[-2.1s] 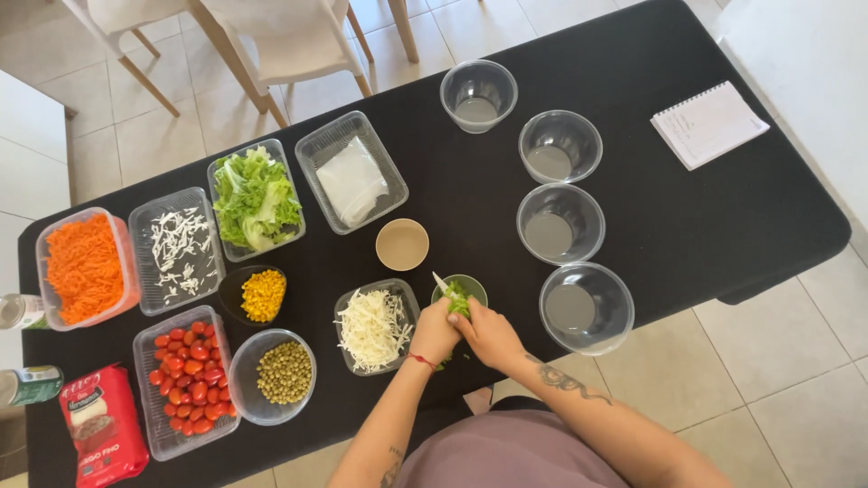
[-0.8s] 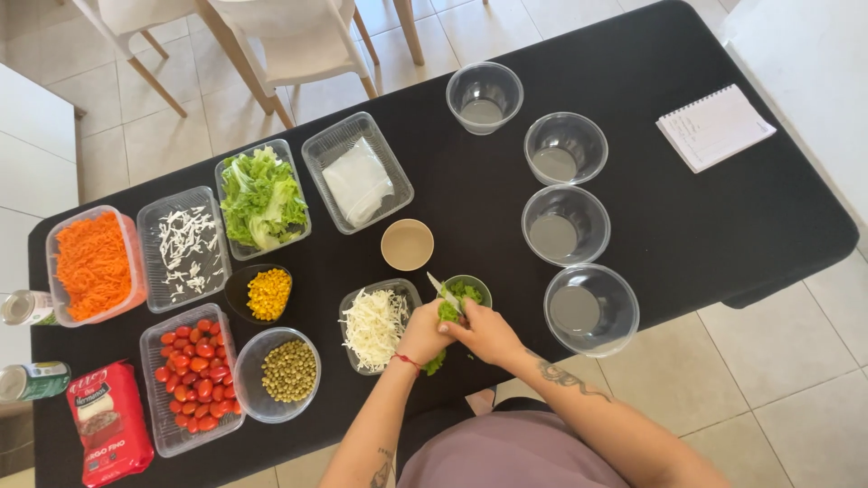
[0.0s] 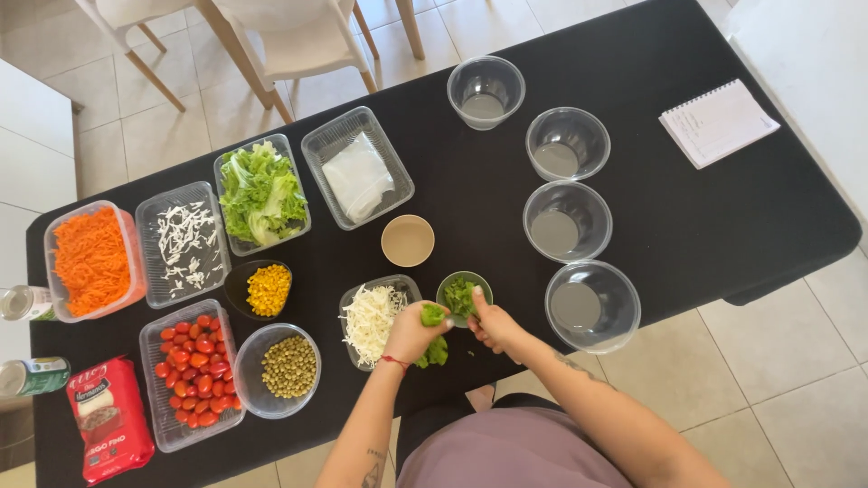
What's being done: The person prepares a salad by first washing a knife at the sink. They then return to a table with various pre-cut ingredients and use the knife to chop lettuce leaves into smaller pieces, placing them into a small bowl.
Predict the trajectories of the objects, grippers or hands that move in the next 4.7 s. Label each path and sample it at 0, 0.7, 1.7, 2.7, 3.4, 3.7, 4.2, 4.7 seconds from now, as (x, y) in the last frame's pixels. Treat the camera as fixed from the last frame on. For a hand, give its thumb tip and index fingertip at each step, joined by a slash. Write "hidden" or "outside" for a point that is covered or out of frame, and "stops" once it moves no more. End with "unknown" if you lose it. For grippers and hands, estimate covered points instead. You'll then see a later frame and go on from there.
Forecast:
small knife with cream handle: (445, 289) (444, 288) (484, 325) (440, 287) (449, 290) (445, 285) (436, 294) (449, 295)
handful of green lettuce: (433, 329) (450, 305) (428, 313) (447, 298) (434, 305) (448, 302) (444, 299) (449, 307)
left hand: (451, 327)/(448, 312) (461, 317)/(455, 311) (449, 296)/(438, 307) (449, 308)/(446, 295) (447, 311)/(433, 308) (457, 318)/(446, 303) (445, 311)/(433, 292) (452, 322)/(447, 293)
right hand: (476, 285)/(475, 328) (446, 310)/(466, 317) (473, 282)/(468, 324) (447, 295)/(457, 327) (458, 301)/(467, 322) (439, 316)/(465, 312) (441, 299)/(447, 327) (440, 323)/(463, 324)

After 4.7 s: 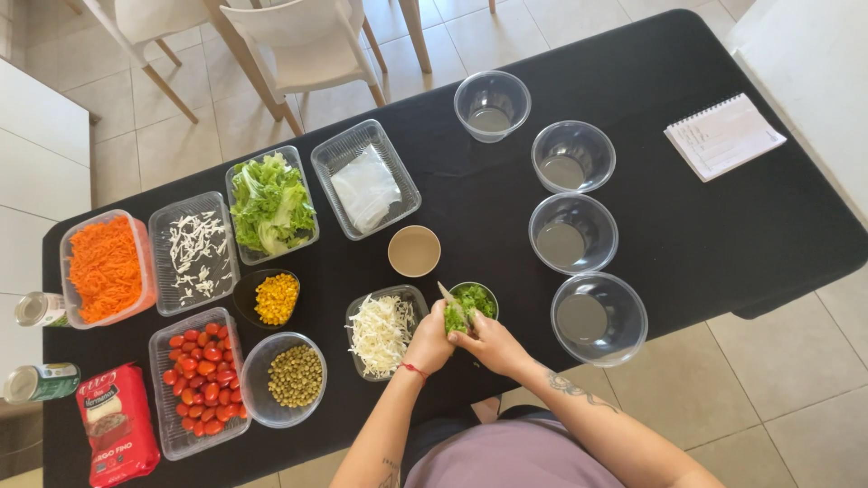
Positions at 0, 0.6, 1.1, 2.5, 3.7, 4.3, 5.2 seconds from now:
handful of green lettuce: (454, 317) (454, 314) (457, 319) (458, 321) (455, 319) (454, 318) (440, 333)
left hand: (457, 333)/(453, 303) (458, 327)/(450, 323) (457, 331)/(448, 318) (456, 325)/(451, 333) (456, 321)/(450, 338) (456, 318)/(455, 328) (456, 313)/(452, 312)
right hand: (445, 333)/(469, 335) (456, 312)/(463, 334) (471, 303)/(473, 337) (452, 316)/(468, 348) (459, 314)/(464, 341) stops

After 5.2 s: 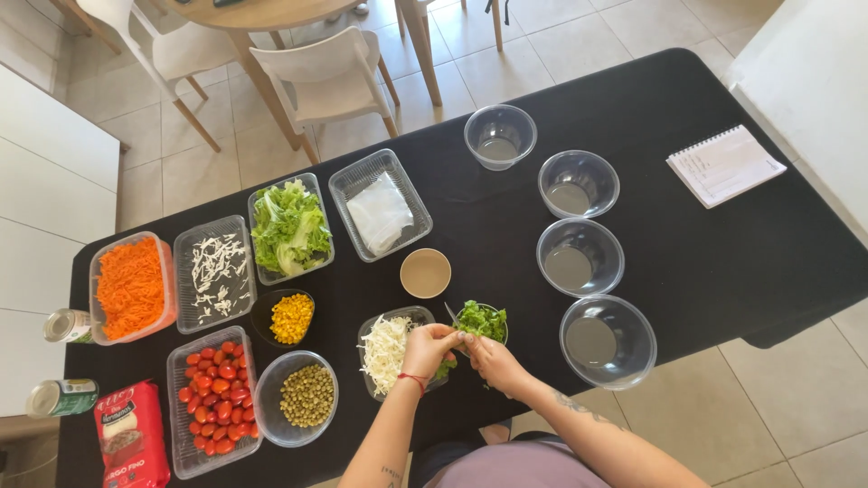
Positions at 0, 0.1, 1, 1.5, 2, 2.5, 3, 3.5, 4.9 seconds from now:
small knife with cream handle: (456, 323) (458, 322) (462, 326) (499, 373) (512, 373) (492, 334) (511, 327) (508, 328) (508, 312)
handful of green lettuce: (449, 354) (450, 354) (450, 355) (453, 352) (476, 335) (476, 340) (483, 337) (485, 336) (446, 342)
left hand: (465, 334)/(461, 333) (465, 332)/(463, 333) (464, 333)/(459, 327) (461, 333)/(459, 326) (478, 339)/(475, 325) (481, 336)/(478, 330) (473, 330)/(473, 321) (491, 339)/(484, 326) (408, 302)/(431, 304)
right hand: (469, 329)/(471, 356) (468, 329)/(473, 356) (468, 325)/(476, 357) (480, 323)/(485, 353) (507, 305)/(495, 354) (487, 331)/(499, 344) (524, 345)/(525, 332) (523, 345)/(519, 327) (502, 337)/(507, 335)

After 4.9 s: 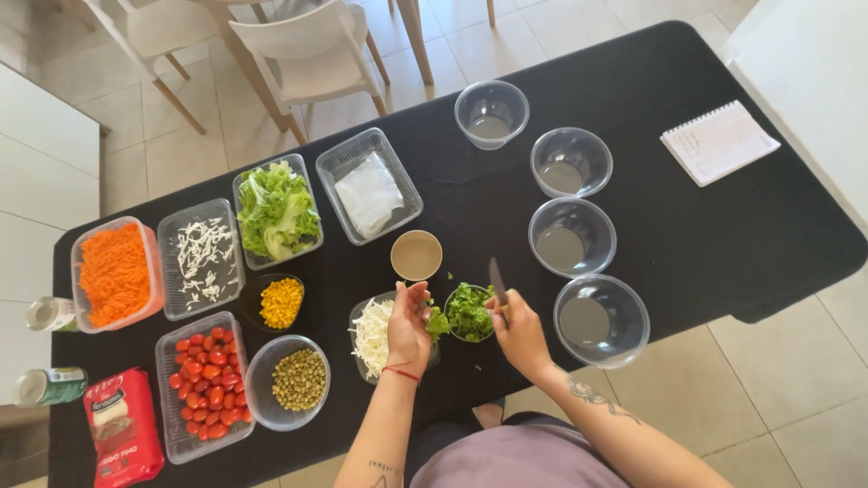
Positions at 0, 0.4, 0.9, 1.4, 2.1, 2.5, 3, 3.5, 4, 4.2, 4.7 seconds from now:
small knife with cream handle: (500, 291) (475, 301) (485, 288) (503, 275) (464, 293) (450, 296) (452, 298) (463, 318) (484, 309) (490, 314) (504, 309)
handful of green lettuce: (438, 323) (451, 307) (468, 309) (467, 306) (463, 308) (464, 312) (463, 312) (463, 313) (474, 310) stops
left hand: (399, 283)/(423, 284) (416, 275)/(442, 277) (467, 297)/(468, 295) (465, 304)/(463, 299) (460, 310)/(458, 304) (463, 315)/(453, 308) (461, 313)/(446, 308) (460, 311)/(446, 312) (479, 314)/(470, 298) (482, 308)/(478, 303) (468, 316)/(466, 299)
right hand: (495, 317)/(500, 314) (454, 326)/(474, 322) (474, 311)/(488, 312) (468, 308)/(497, 304) (465, 319)/(477, 320) (469, 306)/(476, 335) (465, 314)/(475, 338) (465, 310)/(472, 340) (503, 322)/(499, 318) (509, 328)/(503, 321) (522, 326)/(520, 317)

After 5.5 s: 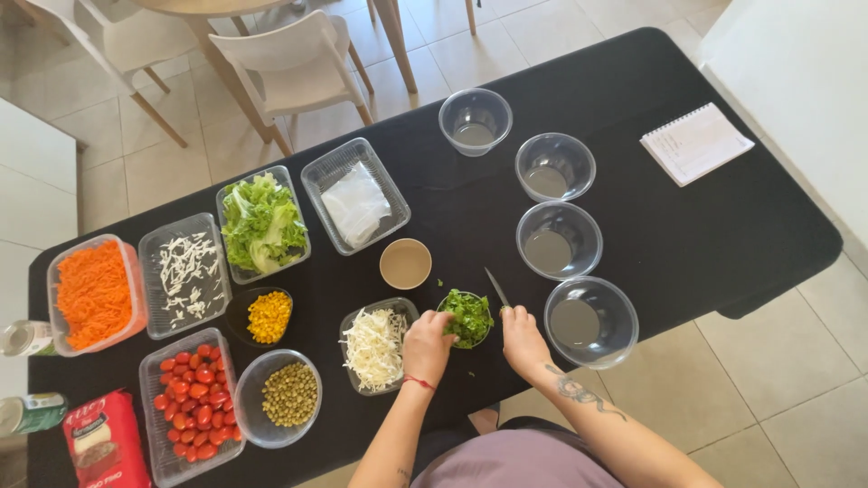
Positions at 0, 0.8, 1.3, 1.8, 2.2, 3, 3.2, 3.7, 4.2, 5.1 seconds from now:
small knife with cream handle: (502, 297) (485, 307) stops
small green bowl: (465, 320) (441, 324) (414, 327) (402, 333) (415, 331) (454, 334) (464, 338) stops
handful of green lettuce: (467, 317) (441, 323) (403, 335) (395, 343) (405, 339) (409, 344) (405, 343) (398, 341) (392, 340) (396, 330)
left hand: (456, 340)/(452, 320) (407, 353)/(407, 316) (388, 362)/(386, 322) (407, 353)/(403, 315) (391, 343)/(398, 323) (407, 337)/(406, 312) (396, 330)/(398, 319) (381, 342)/(386, 332) (367, 349)/(371, 341) (390, 318)/(402, 307)
right hand: (517, 338)/(507, 315) (469, 316)/(471, 305) (413, 332)/(428, 310) (403, 334)/(420, 314) (427, 328)/(440, 311) (480, 323)/(480, 313) (487, 326)/(487, 318) (424, 309)/(419, 295) (400, 315)/(395, 309) (401, 361)/(396, 355)

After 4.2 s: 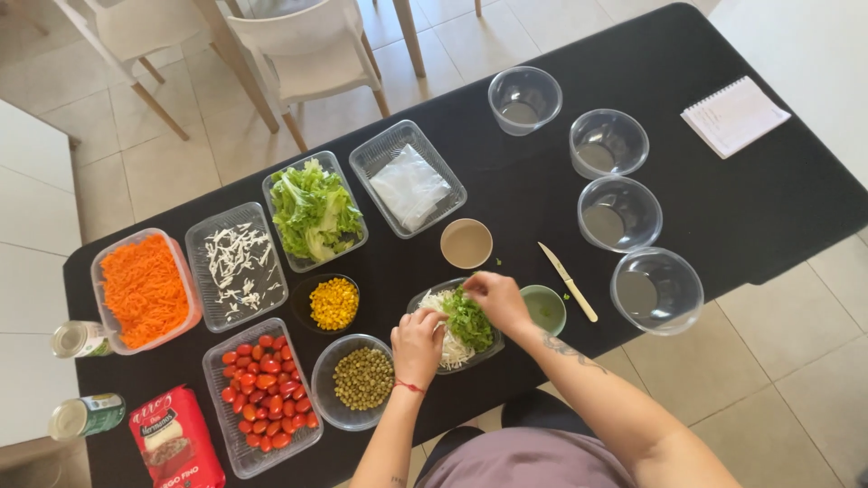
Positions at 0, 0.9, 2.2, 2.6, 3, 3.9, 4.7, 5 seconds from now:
small green bowl: (541, 310) (541, 310) (484, 297) (518, 297) (538, 315) stops
handful of green lettuce: (467, 319) (469, 309) (480, 325) (474, 318) (472, 316) (469, 310) (462, 301) (467, 308)
left hand: (444, 328)/(447, 320) (458, 297)/(470, 286) (487, 320)/(488, 308) (455, 303)/(467, 293) (446, 307)/(460, 301) (455, 304)/(461, 292) (458, 316)/(448, 316) (459, 321)/(461, 308)
right hand: (470, 294)/(464, 288) (476, 338)/(471, 332) (483, 307)/(492, 281) (525, 290)/(535, 275) (555, 301)/(557, 299) (477, 356)/(472, 334) (467, 328)/(470, 325) (486, 329)/(486, 324)

